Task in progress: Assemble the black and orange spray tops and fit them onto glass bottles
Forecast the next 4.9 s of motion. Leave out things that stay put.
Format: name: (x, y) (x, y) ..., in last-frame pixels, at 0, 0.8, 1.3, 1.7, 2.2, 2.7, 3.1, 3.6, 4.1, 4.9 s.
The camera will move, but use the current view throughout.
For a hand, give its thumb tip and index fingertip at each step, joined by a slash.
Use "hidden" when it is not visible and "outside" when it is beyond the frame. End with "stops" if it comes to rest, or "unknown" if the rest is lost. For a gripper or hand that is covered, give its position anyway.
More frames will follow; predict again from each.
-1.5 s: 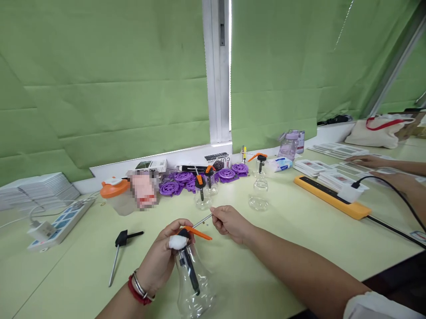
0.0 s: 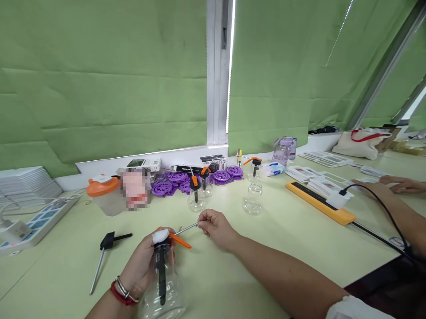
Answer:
clear glass bottle: (164, 291) (147, 292) (158, 292) (158, 292) (159, 283) (161, 282) (171, 261) (190, 236) (195, 239) (188, 234)
black spray top with metal spout: (164, 241) (161, 241) (163, 242) (161, 240) (155, 237) (154, 238) (151, 235) (164, 239) (164, 241) (159, 238)
orange trigger lever: (180, 240) (177, 238) (180, 240) (178, 239) (173, 231) (172, 231) (165, 221) (162, 220) (169, 219) (163, 217)
black plastic pump tube: (162, 285) (152, 278) (160, 286) (159, 283) (159, 275) (160, 274) (166, 256) (189, 233) (195, 237) (183, 233)
left hand: (171, 231)/(174, 233) (167, 226)/(174, 232) (168, 227)/(173, 232) (167, 226)/(173, 232) (161, 225)/(165, 227) (158, 226)/(163, 226) (153, 222)/(160, 224) (165, 231)/(166, 226) (164, 226)/(169, 238) (158, 226)/(162, 236)
right hand: (199, 224)/(200, 223) (204, 222)/(201, 224) (200, 221)/(201, 224) (199, 219)/(200, 223) (202, 223)/(198, 227) (197, 231)/(196, 236) (201, 220)/(197, 222) (207, 218)/(194, 226) (208, 255)/(193, 222) (204, 227)/(196, 214)

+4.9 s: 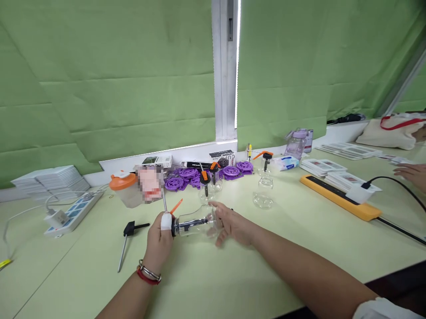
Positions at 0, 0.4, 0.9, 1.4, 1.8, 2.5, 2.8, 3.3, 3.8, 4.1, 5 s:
clear glass bottle: (200, 223) (200, 224) (201, 224) (233, 184) (235, 186) stops
black spray top with metal spout: (173, 226) (171, 226) (169, 225) (165, 221) (168, 222) (184, 232) (191, 228) (197, 232) stops
orange trigger lever: (176, 207) (175, 207) (170, 205) (163, 202) (167, 203) (184, 210) (184, 229) (206, 251) (212, 254) stops
black plastic pump tube: (195, 222) (194, 223) (190, 219) (184, 211) (188, 214) (200, 225) (207, 222) (210, 228) (214, 230) stops
left hand: (172, 215)/(176, 224) (168, 211)/(176, 222) (164, 212)/(170, 222) (159, 212)/(165, 220) (162, 212)/(169, 219) (177, 220)/(184, 221) (193, 239)/(186, 213) (204, 236)/(200, 234) (208, 237)/(204, 245) (209, 237)/(204, 244) (209, 234)/(205, 241)
right hand: (214, 217)/(206, 206) (212, 239)/(204, 210) (217, 231)/(204, 221) (228, 192)/(238, 180) (232, 196)/(242, 183) (211, 223)/(199, 219) (213, 220)/(211, 229) (216, 228)/(210, 228) (218, 231)/(213, 224) stops

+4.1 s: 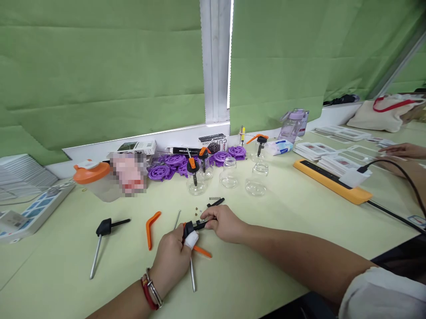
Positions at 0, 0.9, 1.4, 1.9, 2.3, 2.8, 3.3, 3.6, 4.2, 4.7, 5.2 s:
black plastic pump tube: (202, 224) (203, 222) (203, 222) (203, 221) (203, 220) (203, 219) (204, 220) (204, 220) (207, 220) (218, 216) (218, 216)
left hand: (196, 234)/(191, 242) (196, 231)/(192, 237) (196, 230)/(192, 236) (196, 229)/(193, 236) (196, 229)/(192, 238) (196, 228)/(193, 237) (196, 229)/(193, 235) (195, 228)/(194, 236) (195, 228)/(189, 236) (190, 234)/(177, 245) (206, 227)/(205, 224)
right hand: (207, 225)/(201, 221) (207, 224)/(204, 220) (208, 224)/(203, 219) (208, 223)/(203, 219) (208, 223)/(203, 219) (207, 222)/(202, 217) (207, 222)/(202, 220) (209, 223)/(203, 217) (210, 222)/(207, 219) (221, 217)/(221, 216) (222, 217)/(220, 216)

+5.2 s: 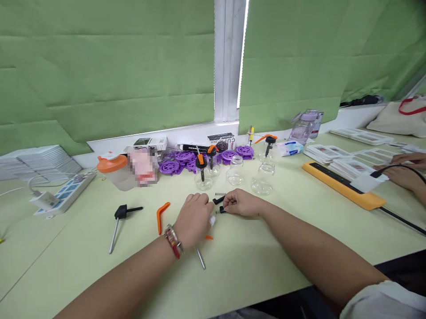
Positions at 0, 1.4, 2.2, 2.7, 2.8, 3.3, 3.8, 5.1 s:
black spray top with metal spout: (198, 253) (198, 253) (198, 253) (198, 253) (198, 253) (198, 253) (198, 253) (198, 227)
orange trigger lever: (208, 237) (208, 237) (208, 237) (208, 237) (208, 237) (208, 237) (208, 237) (203, 245)
left hand: (211, 218)/(210, 215) (207, 194)/(210, 199) (216, 195)/(215, 200) (207, 188)/(210, 192) (209, 189)/(211, 192) (213, 192)/(215, 195) (194, 203)/(186, 212) (193, 226)/(195, 226)
right hand: (226, 211)/(225, 211) (223, 201)/(218, 194) (223, 201)/(222, 200) (223, 201)/(220, 198) (223, 201)/(221, 199) (226, 195)/(223, 195) (224, 197)/(221, 193) (209, 224)/(203, 227)

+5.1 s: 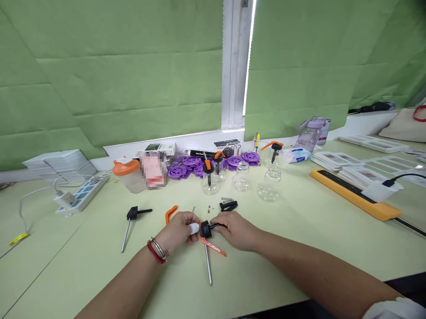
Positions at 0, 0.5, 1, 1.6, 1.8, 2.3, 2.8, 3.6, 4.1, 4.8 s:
black spray top with metal spout: (206, 229) (206, 231) (206, 228) (205, 224) (206, 223) (209, 224) (208, 227) (207, 224) (207, 220) (209, 212)
orange trigger lever: (211, 245) (210, 246) (210, 242) (208, 242) (210, 238) (211, 238) (212, 253) (213, 257) (199, 263) (157, 224)
thin metal pin: hidden hidden hidden hidden (195, 224) (190, 224) (190, 211) (197, 222) stops
left hand: (201, 228)/(202, 228) (201, 225)/(201, 229) (200, 224)/(199, 229) (202, 221)/(201, 224) (199, 222)/(198, 224) (185, 223)/(190, 221) (181, 217)/(183, 217) (211, 243)/(201, 236) (196, 246)/(195, 242) (155, 218)/(156, 216)
right hand: (216, 226)/(210, 230) (218, 228)/(212, 231) (219, 226)/(213, 229) (218, 225)/(214, 227) (220, 222)/(215, 224) (221, 223)/(216, 225) (220, 226)/(215, 227) (219, 225)/(214, 227) (219, 222)/(214, 223) (220, 214)/(216, 214)

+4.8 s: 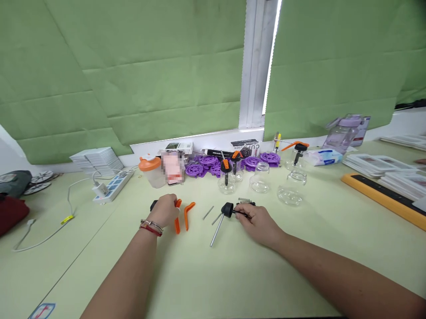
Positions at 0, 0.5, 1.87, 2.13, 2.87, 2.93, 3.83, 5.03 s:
black spray top with metal spout: (227, 210) (226, 212) (135, 206) stops
orange trigger lever: (177, 217) (185, 218) (180, 209) stops
thin metal pin: (217, 220) (217, 220) (216, 222) (214, 225) (213, 231) (211, 233) (206, 217) hidden
left hand: (174, 211)/(176, 209) (182, 205)/(183, 203) (129, 217)/(128, 217) (132, 215)/(130, 216) unknown
right hand: (238, 214)/(233, 213) (238, 216)/(233, 216) (224, 235)/(215, 222) (224, 236)/(214, 226) (226, 238)/(212, 236) (224, 238)/(212, 237) (213, 214)/(206, 210) (220, 177)/(228, 171)

